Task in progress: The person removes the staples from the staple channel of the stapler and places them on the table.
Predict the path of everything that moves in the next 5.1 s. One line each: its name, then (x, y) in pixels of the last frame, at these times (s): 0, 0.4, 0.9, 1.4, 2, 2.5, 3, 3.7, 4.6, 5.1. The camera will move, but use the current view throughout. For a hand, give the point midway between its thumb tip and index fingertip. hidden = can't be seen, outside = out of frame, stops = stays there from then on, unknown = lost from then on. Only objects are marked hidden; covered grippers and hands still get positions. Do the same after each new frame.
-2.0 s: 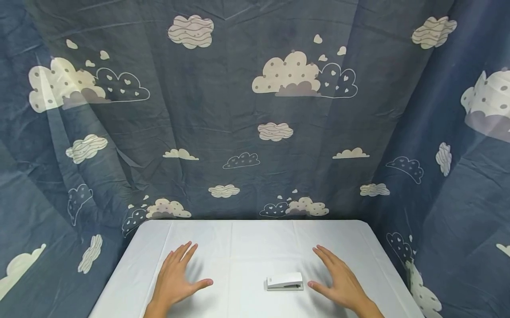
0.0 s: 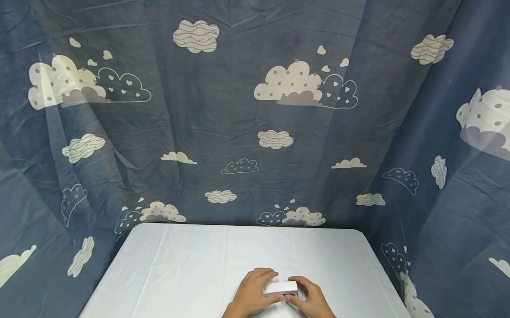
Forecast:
white stapler: (281, 288) (283, 289) (285, 289) (286, 289) (284, 289) (281, 290) (279, 291) (274, 292) (269, 292) (268, 292)
left hand: (288, 282) (294, 284) (296, 286) (298, 287) (295, 283) (289, 280) (281, 278) (270, 277) (254, 284) (252, 287)

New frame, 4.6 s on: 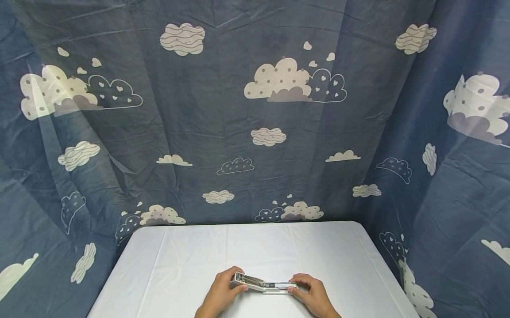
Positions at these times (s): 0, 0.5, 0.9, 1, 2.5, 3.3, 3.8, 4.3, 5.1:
white stapler: (269, 286) (269, 286) (268, 285) (268, 286) (277, 287) stops
left hand: (254, 280) (253, 282) (254, 272) (256, 269) (282, 286) (284, 284) (286, 281) (288, 283) (284, 280)

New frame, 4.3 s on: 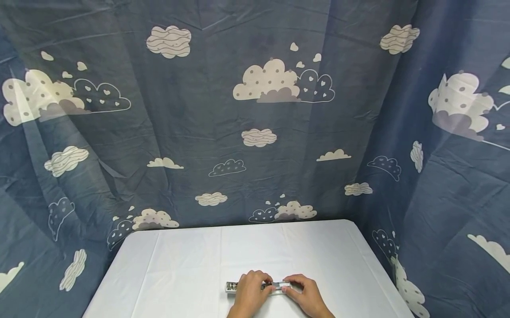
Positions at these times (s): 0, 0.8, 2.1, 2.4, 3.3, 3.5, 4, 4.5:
white stapler: (273, 287) (270, 287) (264, 287) stops
silver staple strip: (276, 284) (271, 283) (241, 268) (232, 267) (214, 273) (211, 275) (209, 280) (211, 288)
left hand: (281, 283) (277, 280) (248, 265) (238, 264) (220, 269) (217, 272) (216, 276) (217, 284)

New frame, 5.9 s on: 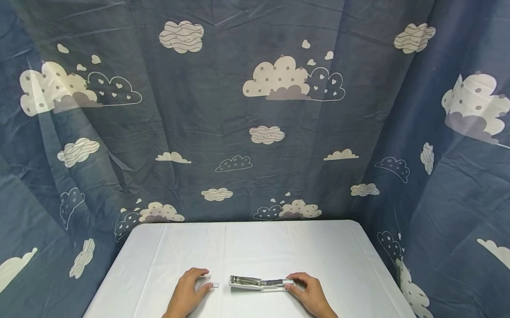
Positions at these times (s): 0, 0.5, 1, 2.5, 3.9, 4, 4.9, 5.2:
left hand: (219, 276) (232, 262) (256, 260) (290, 280) (290, 283) (290, 283) (293, 278) (296, 280)

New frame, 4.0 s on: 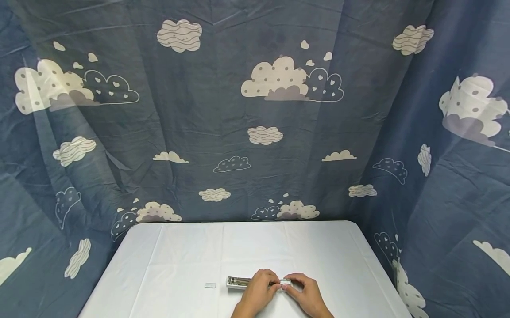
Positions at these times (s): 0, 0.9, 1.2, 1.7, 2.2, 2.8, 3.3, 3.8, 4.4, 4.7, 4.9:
silver staple strip: (285, 282) (286, 282) (287, 282) (287, 282) (284, 281) (277, 278) (271, 276) (264, 274) (252, 273) (245, 270) (240, 268)
left hand: (287, 284) (291, 279) (293, 281) (292, 281) (287, 278) (282, 275) (275, 273) (268, 271) (257, 270) (251, 268) (244, 266)

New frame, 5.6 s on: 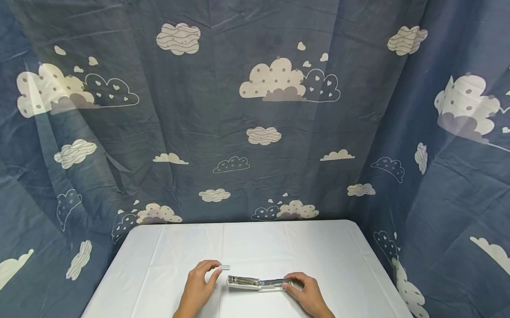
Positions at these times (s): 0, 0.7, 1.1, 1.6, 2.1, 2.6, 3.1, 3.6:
silver staple strip: (225, 267) (202, 277) (197, 281) stops
left hand: (229, 265) (208, 274) (202, 279) stops

